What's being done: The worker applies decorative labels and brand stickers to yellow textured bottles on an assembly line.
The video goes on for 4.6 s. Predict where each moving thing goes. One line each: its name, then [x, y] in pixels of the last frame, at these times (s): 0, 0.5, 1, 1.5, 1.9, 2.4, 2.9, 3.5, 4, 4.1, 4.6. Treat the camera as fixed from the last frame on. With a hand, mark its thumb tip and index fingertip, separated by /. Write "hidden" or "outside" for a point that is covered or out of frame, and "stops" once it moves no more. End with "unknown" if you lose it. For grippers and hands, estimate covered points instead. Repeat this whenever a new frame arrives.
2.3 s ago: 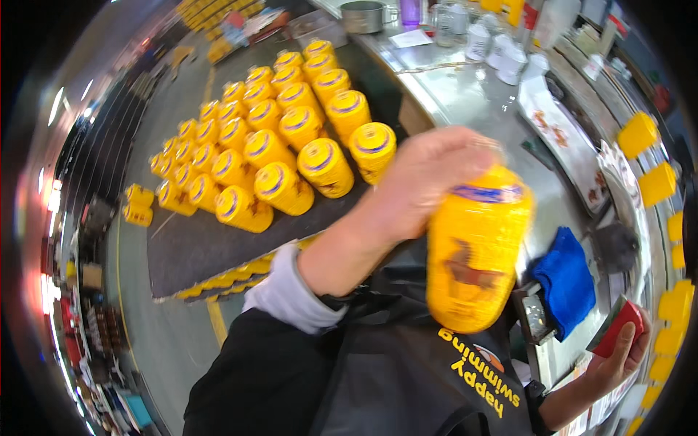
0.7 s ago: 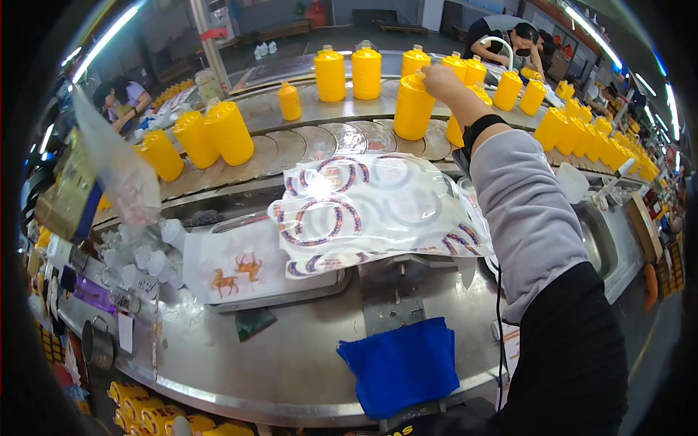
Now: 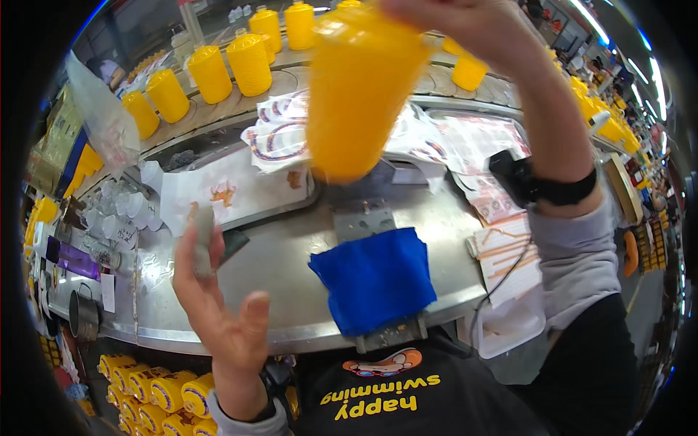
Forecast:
yellow textured bottle: [360, 93] [276, 271] [276, 290] [286, 304] [278, 290] [270, 280] [286, 299] [269, 279] [268, 285] [271, 285] [287, 290]
purple patterned decal strip: hidden hidden [314, 103] [320, 105] [312, 98] [313, 98] [314, 105] [348, 127] [385, 127] [371, 126] [286, 314]
left hand: [263, 295]/[186, 227] [300, 303]/[215, 257] [258, 340]/[230, 271] [221, 304]/[261, 267] [250, 323]/[250, 264] [317, 317]/[225, 280] [227, 303]/[264, 257] [315, 322]/[229, 275] [245, 299]/[243, 239] [267, 279]/[262, 234] [276, 316]/[252, 267]
right hand: [387, 14]/[403, 13] [379, 123]/[360, 111] [359, 83]/[334, 85] [321, 88]/[321, 87] [337, 74]/[332, 73] [345, 73]/[339, 74] [329, 84]/[322, 84] [361, 107]/[368, 107] [386, 109]/[396, 109] [373, 111]/[383, 113] [303, 269]/[315, 266]

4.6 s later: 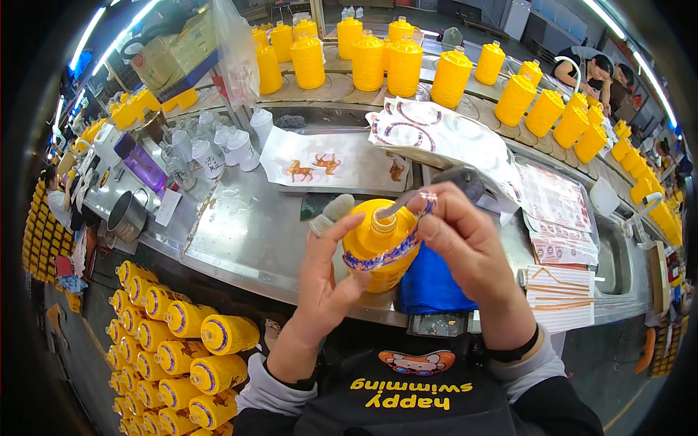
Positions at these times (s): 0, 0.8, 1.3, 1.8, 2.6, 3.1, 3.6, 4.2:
left hand: [364, 265]/[356, 219] [356, 243]/[349, 207] [368, 254]/[359, 199] [353, 236]/[359, 200] [371, 250]/[361, 202] [361, 242]/[359, 200] [366, 252]/[358, 202] [348, 242]/[357, 200]
right hand: [419, 221]/[424, 225] [412, 239]/[412, 219] [401, 256]/[409, 213] [400, 260]/[410, 214] [404, 258]/[411, 211] [400, 261]/[409, 212] [402, 260]/[407, 211] [391, 260]/[408, 214]

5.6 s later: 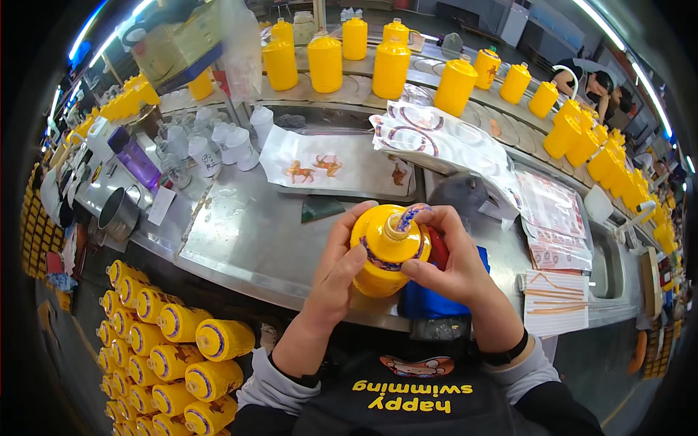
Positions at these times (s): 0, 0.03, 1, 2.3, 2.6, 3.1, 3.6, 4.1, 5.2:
yellow textured bottle: [389, 249] [389, 248] [390, 248] [392, 242] [389, 241] [390, 240] [390, 235] [389, 236] [389, 229]
purple patterned decal strip: [389, 265] [389, 265] [390, 265] [392, 259] [390, 260] [394, 258] [392, 248] [394, 248] [395, 241]
red squeegee: [437, 249] [437, 248] [439, 248] [441, 245] [437, 244] [439, 234] [438, 236] [445, 225] [443, 226]
left hand: [373, 255]/[365, 202] [371, 252]/[366, 203] [362, 239]/[372, 206] [376, 282]/[367, 262] [377, 288]/[376, 283] [390, 292]/[387, 290] [385, 284]/[377, 274] [385, 278]/[377, 271] [395, 278]/[392, 275]
right hand: [403, 269]/[417, 220] [403, 270]/[416, 220] [407, 265]/[419, 218] [411, 260]/[421, 213] [407, 257]/[418, 212] [415, 252]/[416, 212] [409, 249]/[418, 214] [417, 243]/[414, 211] [413, 237]/[421, 215]

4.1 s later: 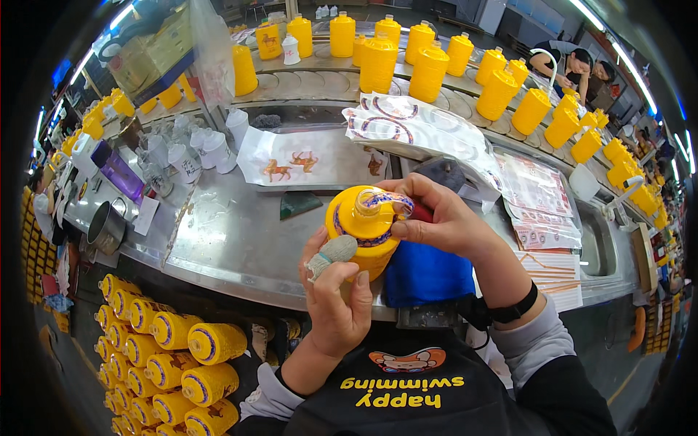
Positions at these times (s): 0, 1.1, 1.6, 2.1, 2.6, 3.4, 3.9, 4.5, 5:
red squeegee: [421, 214] [419, 215] [420, 216] [417, 233] [415, 236] [415, 227] [415, 222] [411, 228] [414, 216]
left hand: [363, 272]/[353, 265] [373, 271]/[369, 268] [367, 270]/[357, 261] [367, 272]/[345, 258] [388, 254]/[340, 218] [360, 240]/[325, 198] [364, 240]/[328, 200] [381, 268]/[346, 244] [367, 246]/[328, 217]
right hand: [393, 234]/[388, 203] [388, 229]/[396, 206] [387, 230]/[397, 212] [383, 242]/[399, 224] [382, 242]/[399, 223] [384, 239]/[397, 223] [385, 233]/[397, 219] [381, 236]/[395, 225] [388, 236]/[395, 211]

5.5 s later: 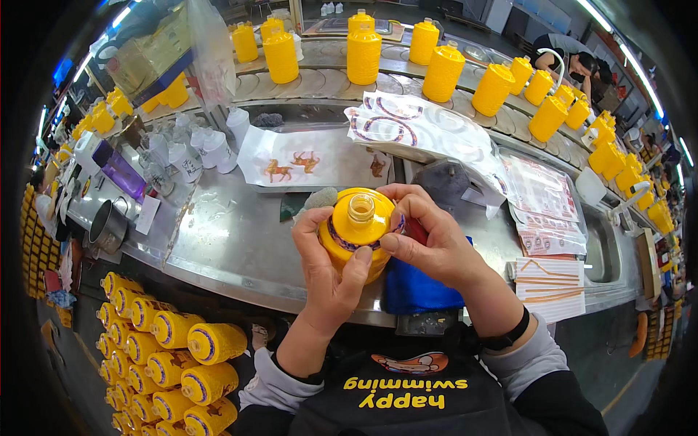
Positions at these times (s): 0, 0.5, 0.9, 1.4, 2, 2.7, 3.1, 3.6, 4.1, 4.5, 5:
red squeegee: [414, 230] [415, 221] [413, 197] [407, 220] [400, 246] [394, 251] [392, 253] [407, 239] [405, 231] [400, 239] [393, 248]
left hand: [364, 251]/[326, 210] [364, 252]/[327, 213] [364, 252]/[326, 212] [362, 251]/[320, 207] [353, 243]/[327, 193] [354, 237]/[324, 190] [358, 237]/[327, 195] [359, 239]/[325, 193] [330, 236]/[323, 193] [354, 274]/[337, 253] [330, 262]/[316, 247]
right hand: [384, 244]/[392, 227] [388, 238]/[391, 218] [389, 215]/[400, 206] [387, 209]/[369, 191] [378, 265]/[384, 193] [370, 265]/[385, 200] [370, 265]/[385, 200] [378, 257]/[384, 204] [376, 240]/[386, 205] [366, 271]/[378, 190] [362, 269]/[379, 204]

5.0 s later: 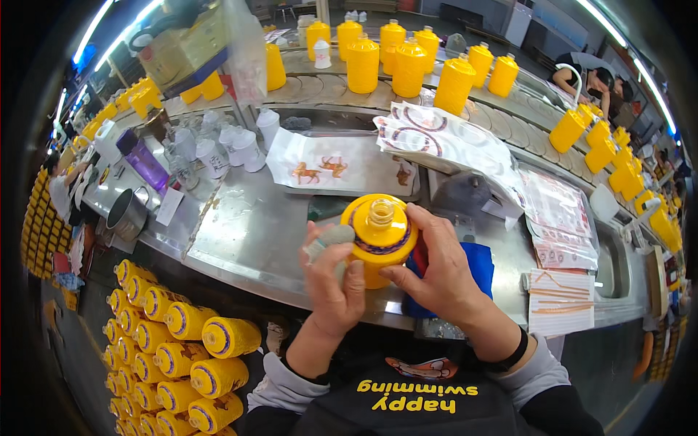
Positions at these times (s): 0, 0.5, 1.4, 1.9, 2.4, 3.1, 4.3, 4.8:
yellow textured bottle: [380, 237] [380, 238] [378, 238] [365, 241] [360, 236] [359, 235] [360, 240] [390, 236]
purple patterned decal strip: [381, 249] [381, 250] [377, 252] [363, 249] [341, 227] [343, 220] [346, 231] [400, 220]
red squeegee: [420, 252] [426, 239] hidden hidden hidden hidden hidden hidden
left hand: [359, 262]/[348, 246] [375, 251]/[342, 225] [368, 274]/[345, 250] [331, 279]/[306, 250] [334, 266]/[326, 242] [332, 263]/[323, 240] [337, 267]/[324, 243] [374, 262]/[354, 241]
right hand: [388, 270]/[409, 209] [400, 246]/[410, 213] [384, 280]/[394, 196] [363, 275]/[388, 202] [469, 267]/[486, 240] [474, 274]/[478, 264] [474, 278]/[477, 269] [498, 261]/[495, 251]

